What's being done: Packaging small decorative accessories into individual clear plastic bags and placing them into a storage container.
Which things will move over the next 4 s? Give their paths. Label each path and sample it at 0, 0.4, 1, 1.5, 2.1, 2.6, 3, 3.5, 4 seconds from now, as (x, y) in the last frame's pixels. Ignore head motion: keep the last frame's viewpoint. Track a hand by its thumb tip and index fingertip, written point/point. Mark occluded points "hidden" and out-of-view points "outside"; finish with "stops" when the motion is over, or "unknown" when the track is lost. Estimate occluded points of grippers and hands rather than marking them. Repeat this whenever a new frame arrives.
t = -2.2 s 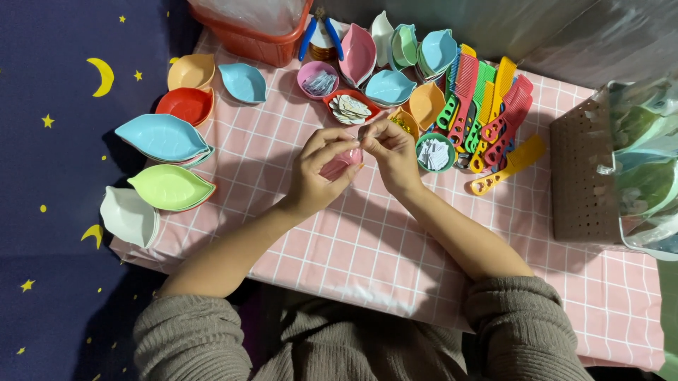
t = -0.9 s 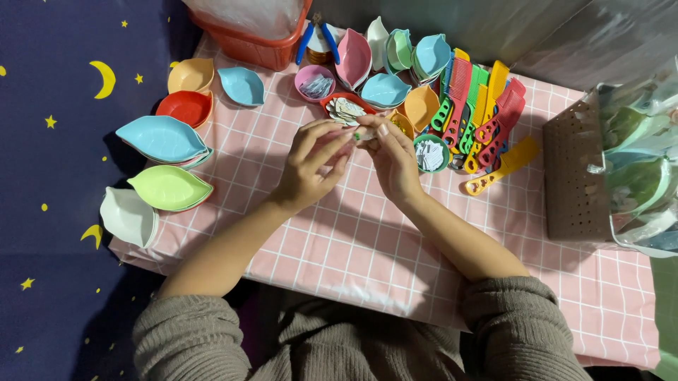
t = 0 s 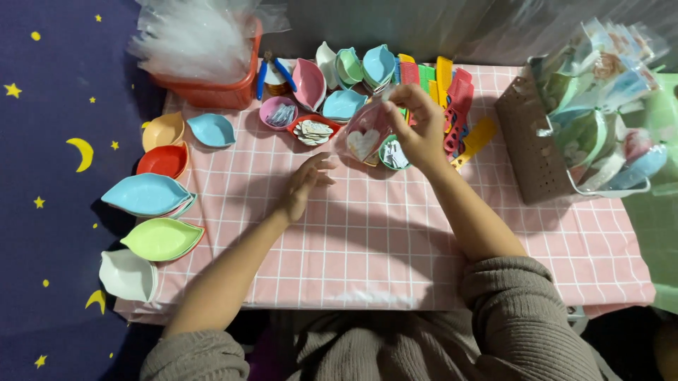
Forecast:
bagged pink leaf dish with heart tag: (366, 132) (602, 65) (624, 74) (589, 109) (578, 118) stops
left hand: (313, 168)/(327, 155) (328, 174)/(338, 165) (336, 180)/(342, 171) (338, 182)/(343, 173) (339, 181)/(343, 175) (313, 165)/(319, 161) (301, 160)/(309, 161) (291, 153)/(300, 149) (239, 124)/(226, 103)
right hand: (382, 101)/(385, 97) (658, 40)/(663, 38) outside (623, 92)/(619, 109) (593, 103)/(607, 109) (405, 324)/(430, 336) (377, 369)/(409, 366) (313, 211)/(315, 217) (322, 195)/(325, 202)

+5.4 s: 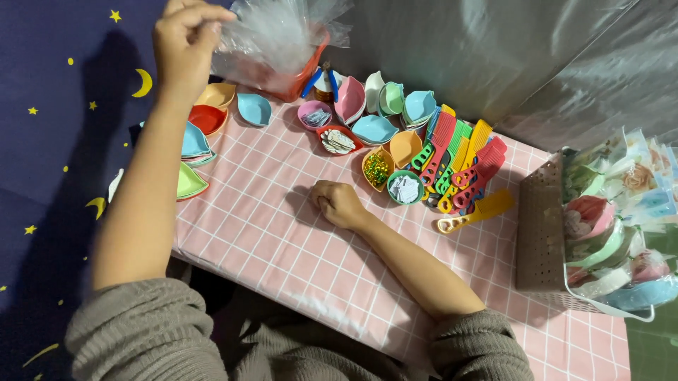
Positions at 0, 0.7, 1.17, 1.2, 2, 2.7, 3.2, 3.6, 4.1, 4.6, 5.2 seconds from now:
clear plastic bag: (249, 51) (310, 204) (313, 209) (313, 208) (301, 211) (308, 202) (313, 210) (313, 215) (307, 211) (304, 215) (304, 218)
small blue leaf dish: (254, 109) (254, 109) (254, 109) (254, 109) (254, 109) (254, 109) (254, 109) (252, 104) (285, 122) (296, 140) (301, 150)
left hand: (212, 28)/(232, 16) (312, 176)/(308, 165) (310, 176)/(301, 168) (309, 176)/(301, 169) (311, 174)/(306, 178) (283, 147)/(283, 145) (271, 144)/(254, 128) (270, 111)/(252, 109) (271, 132)/(282, 116) (299, 150)/(280, 125) (305, 156)/(300, 149)
right hand: (327, 202)/(316, 207) (318, 177)/(316, 154) (321, 171)/(323, 161) (321, 172)/(323, 162) (316, 180)/(316, 174) (315, 171)/(323, 184) (317, 178)/(328, 189) (314, 183)/(327, 193) (314, 183)/(317, 188) (308, 187)/(308, 187) (308, 190)/(311, 188)

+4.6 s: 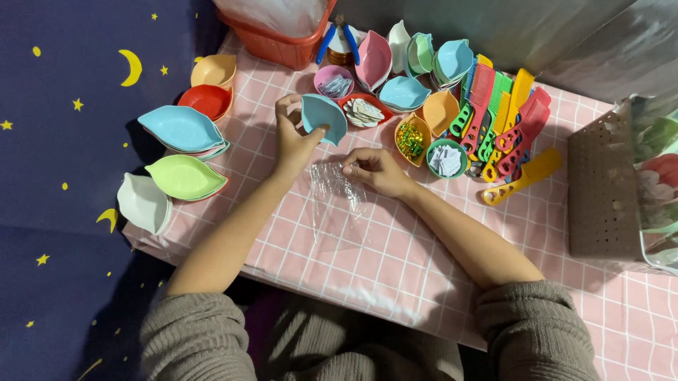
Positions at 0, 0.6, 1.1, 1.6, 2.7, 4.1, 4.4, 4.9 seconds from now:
clear plastic bag: (339, 202) (340, 206) (356, 200) (343, 189) (338, 182) (330, 156) (332, 162) (337, 171)
small blue leaf dish: (323, 119) (332, 131) (340, 138) (354, 127) (340, 123) (312, 104) (321, 110) (338, 127)
white heart-shaped tag: hidden hidden hidden hidden hidden hidden (376, 97) (339, 105)
left hand: (322, 127)/(298, 100) (331, 134)/(324, 126) (335, 131)/(336, 134) (352, 138)/(340, 144) (335, 130)/(334, 113) (311, 109)/(300, 90) (316, 118)/(309, 95) (334, 132)/(330, 101)
right hand: (341, 171)/(340, 170) (341, 174)/(344, 171) (356, 151)/(363, 146) (361, 147)/(378, 106) (425, 134)/(424, 131) (357, 114)/(370, 115) (374, 100)/(388, 110) (350, 100)/(344, 98)

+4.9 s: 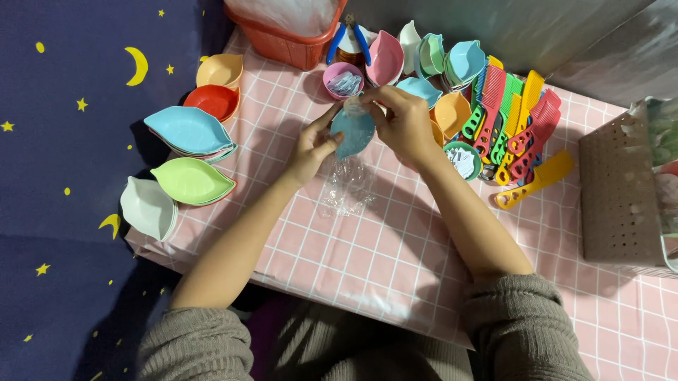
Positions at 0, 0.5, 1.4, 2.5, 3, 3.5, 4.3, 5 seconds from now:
clear plastic bag: (349, 175) (352, 171) (344, 160) (347, 145) (345, 142) (340, 130) (356, 125) (352, 146)
small blue leaf dish: (353, 129) (351, 127) (348, 147) (350, 148) (347, 146) (340, 137) (354, 137) (351, 148)
white heart-shaped tag: (354, 107) (352, 130) (348, 154) (347, 159) (342, 157) (338, 147) (355, 143) hidden
left hand: (347, 134)/(342, 102) (352, 137)/(347, 98) (338, 127)/(323, 88) (337, 130)/(344, 115) (334, 126)/(338, 113) (321, 115)/(329, 103) (359, 103)/(357, 99) (358, 119)/(361, 118)
right hand: (365, 102)/(359, 99) (359, 117)/(353, 111) (344, 126)/(337, 109) (364, 105)/(366, 109) (353, 116)/(368, 103) (373, 105)/(355, 91) (373, 104)/(362, 111) (361, 120)/(359, 130)

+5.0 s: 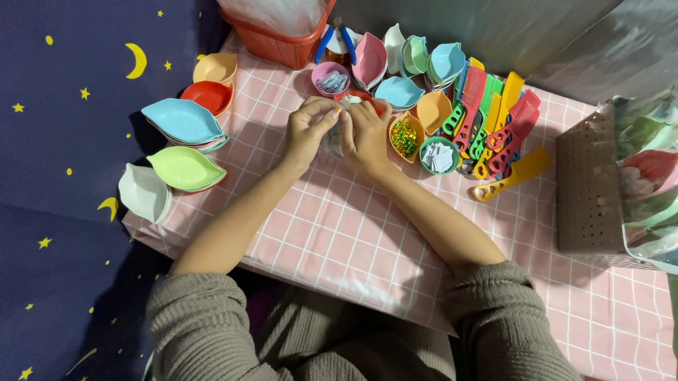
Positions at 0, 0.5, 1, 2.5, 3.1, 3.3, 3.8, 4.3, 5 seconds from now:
clear plastic bag: (335, 138) (337, 144) (334, 145) (339, 118) (342, 132) (346, 136) (347, 161) (353, 156) (356, 167)
small blue leaf dish: (334, 140) (341, 141) hidden hidden (341, 136) (345, 139) (347, 162) (353, 158) (356, 168)
left hand: (340, 112)/(343, 111) (342, 113)/(339, 109) (340, 113)/(339, 112) (336, 108)/(336, 98) (338, 112)/(342, 96) (339, 117)/(348, 108) (353, 133)/(357, 126) (346, 132)/(350, 131) (347, 143)/(352, 143)
right hand: (342, 112)/(342, 123) (347, 111)/(349, 121) (341, 117)/(344, 125) (336, 122)/(343, 121) (342, 106)/(326, 102) (339, 107)/(325, 102) (338, 118)/(328, 124) (397, 110)/(402, 106) (403, 128)/(402, 129)

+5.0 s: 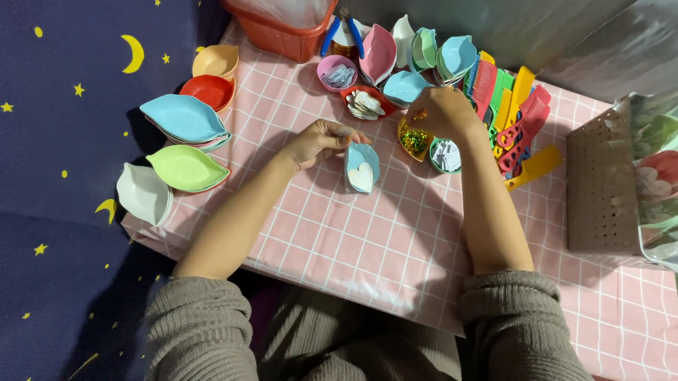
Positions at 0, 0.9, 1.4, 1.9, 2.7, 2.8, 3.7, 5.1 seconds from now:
clear plastic bag: (361, 165) (366, 162) (364, 155) (361, 152) (355, 154) (354, 152) (348, 155) (339, 134)
small blue leaf dish: (361, 166) (366, 163) (364, 156) (361, 153) (355, 156) (354, 154) (348, 155) (339, 135)
white heart-shaped tag: (361, 177) (366, 173) (364, 164) (361, 160) (356, 167) (355, 164) (349, 162) hidden
metallic twist tie: hidden (400, 113) (371, 125) (366, 125) (353, 120) (352, 119) (351, 121) (354, 115)
left hand: (352, 140)/(358, 141) (359, 133)/(366, 134) (366, 136)/(370, 130) (363, 131)/(364, 125) (358, 124)/(355, 113) (357, 123)/(352, 112) (352, 120)/(339, 106) (353, 119)/(349, 105)
right hand: (409, 125)/(408, 125) (405, 120)/(401, 114) (374, 129)/(364, 109) (372, 130)/(367, 94) (359, 126)/(360, 76) (360, 124)/(363, 68) (357, 130)/(359, 76) (350, 116)/(356, 109)

